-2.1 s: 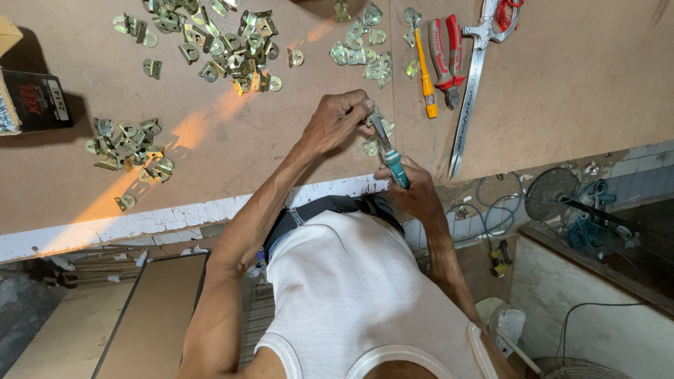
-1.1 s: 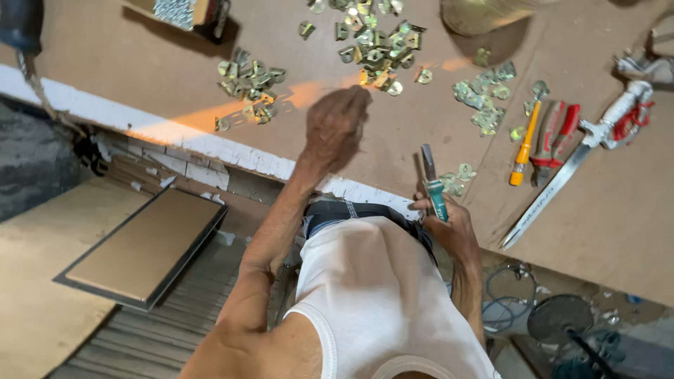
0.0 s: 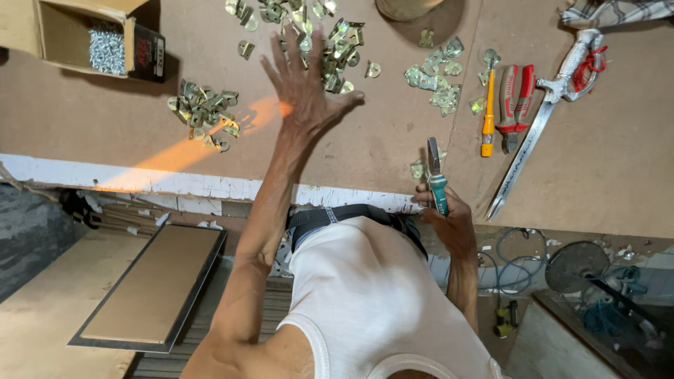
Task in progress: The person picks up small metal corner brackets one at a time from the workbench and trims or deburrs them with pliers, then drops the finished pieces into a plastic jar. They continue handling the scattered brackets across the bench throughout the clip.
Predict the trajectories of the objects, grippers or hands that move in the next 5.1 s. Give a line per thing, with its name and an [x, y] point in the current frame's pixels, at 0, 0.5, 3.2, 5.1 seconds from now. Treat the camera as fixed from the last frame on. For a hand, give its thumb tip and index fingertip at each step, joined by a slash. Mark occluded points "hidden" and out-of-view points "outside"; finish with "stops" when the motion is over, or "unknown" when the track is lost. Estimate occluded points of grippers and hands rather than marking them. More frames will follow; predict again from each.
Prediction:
pile of bent brass brackets: [314, 37] [300, 16] outside hidden
left hand: [368, 101]/[316, 28] [344, 48]/outside [369, 55]/[369, 9] [327, 23]/outside

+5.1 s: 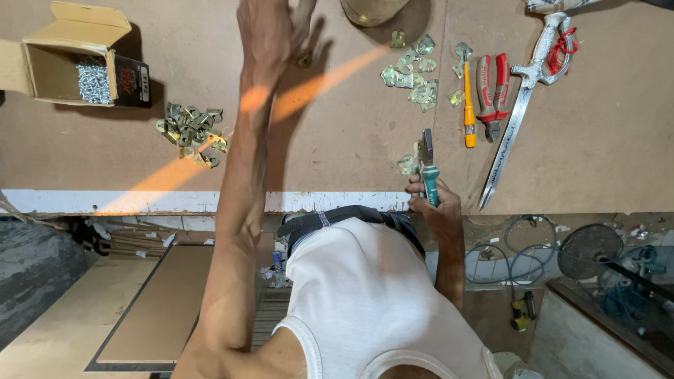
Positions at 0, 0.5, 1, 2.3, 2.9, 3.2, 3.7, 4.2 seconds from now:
teal-handled pliers: [429, 169] [422, 172] [439, 178] [503, 94] [487, 153] [485, 159] [462, 163] [444, 167]
bunch of flat brass brackets: [413, 74] [413, 74] [413, 74] [410, 69] [398, 100] [398, 94] [401, 87] [401, 87]
left hand: [301, 35]/[309, 0] [318, 74]/[324, 66] [430, 32]/outside [446, 91]/[453, 69] [415, 158]/[424, 122] [411, 153]/[428, 128] [408, 142]/[405, 129] [388, 158]/[380, 150]
right hand: [413, 199]/[410, 188] [409, 202]/[407, 192] [419, 204]/[418, 193] [471, 122]/[472, 104] [461, 183]/[458, 168] [457, 190]/[455, 174] [438, 196]/[437, 176] [424, 200]/[419, 186]

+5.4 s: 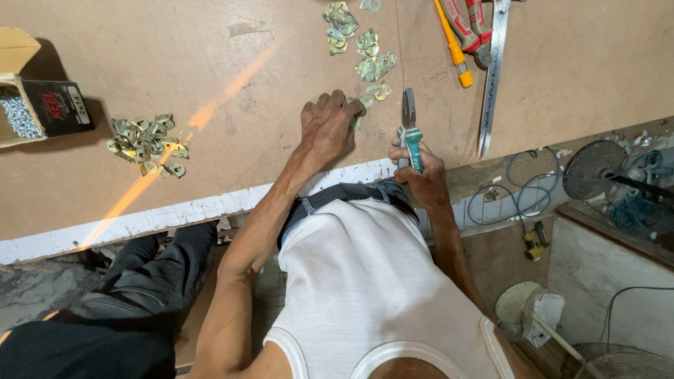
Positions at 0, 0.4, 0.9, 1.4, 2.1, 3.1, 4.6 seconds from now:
teal-handled pliers: [411, 134] [407, 137] [382, 147] [381, 143] [381, 149] [392, 144] [391, 135]
left hand: [347, 125]/[359, 113] [352, 119]/[356, 111] [347, 92]/[346, 99] [350, 93]/[349, 98] [361, 119]/[362, 102] outside [325, 30]/[319, 37]
right hand: [401, 174]/[393, 158] [399, 176]/[392, 159] [391, 180]/[376, 158] [386, 169]/[375, 165] [386, 176]/[376, 175] [395, 183]/[385, 169] [391, 171]/[382, 158]

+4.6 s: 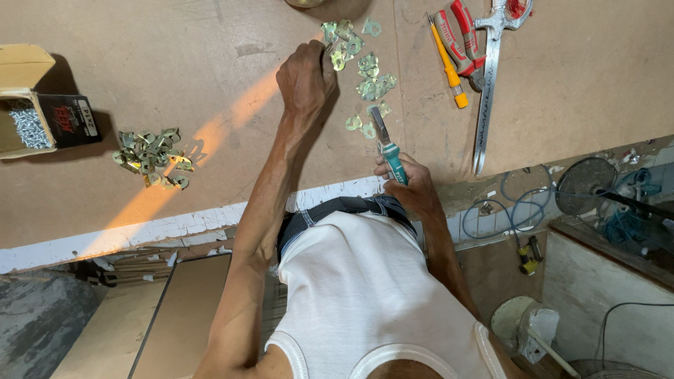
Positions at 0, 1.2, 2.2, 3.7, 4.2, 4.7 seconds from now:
small brass bracket: [329, 34] [370, 110] hidden hidden hidden hidden
small brass bracket: hidden [325, 70] [325, 70] [366, 116] [368, 123] hidden
left hand: [327, 51]/[321, 57] [366, 113]/[371, 111] [329, 11]/outside [361, 112]/[366, 116] [360, 127]/[368, 107] unknown

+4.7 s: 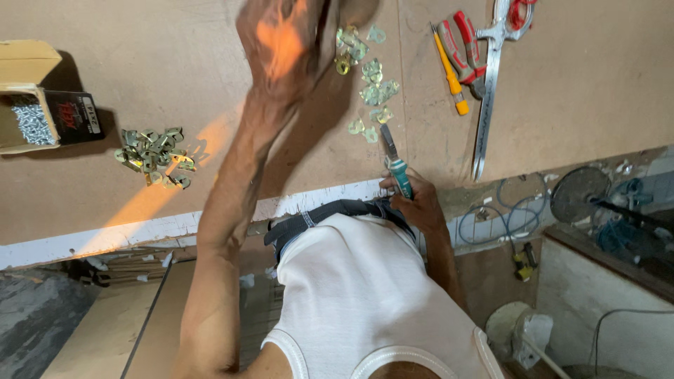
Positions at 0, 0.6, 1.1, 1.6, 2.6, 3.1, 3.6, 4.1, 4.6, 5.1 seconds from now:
teal-handled pliers: [396, 164] [402, 167] [390, 177] [391, 176] [398, 167] [422, 156] [401, 164] [391, 170] stops
small brass bracket: [356, 127] [357, 125] [362, 141] [367, 137] hidden hidden hidden hidden hidden hidden
small brass bracket: hidden hidden hidden hidden hidden hidden [363, 91] [357, 110] [361, 136] [364, 141]
right hand: [396, 200]/[385, 184] [403, 198]/[391, 182] [400, 205]/[384, 189] [399, 200]/[386, 195] [400, 199]/[390, 185] [412, 192]/[406, 177] [396, 199]/[390, 185] [395, 204]/[381, 186] [396, 206]/[380, 185] [397, 199]/[382, 192]

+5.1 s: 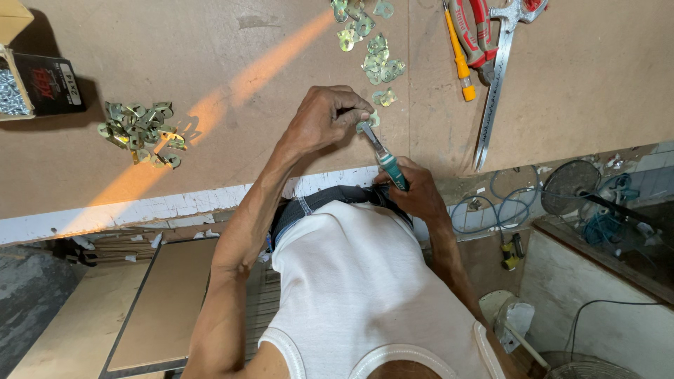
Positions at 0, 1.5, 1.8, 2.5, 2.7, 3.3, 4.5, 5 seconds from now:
teal-handled pliers: [386, 160] [382, 153] [394, 151] [405, 150] [397, 150] [396, 146] [396, 142] [421, 141]
small brass bracket: hidden hidden hidden [359, 68] [365, 81] [387, 93] hidden hidden
left hand: [367, 114]/[370, 111] [335, 38]/[332, 31] outside [363, 73]/[365, 70] [362, 70]/[365, 76] [378, 88]/[381, 98] unknown
right hand: [395, 186]/[380, 179] [391, 182]/[380, 169] [394, 184]/[387, 167] [401, 185]/[394, 164] [393, 182]/[385, 163] [393, 174]/[384, 154] [392, 179]/[383, 164] [409, 177]/[402, 162]

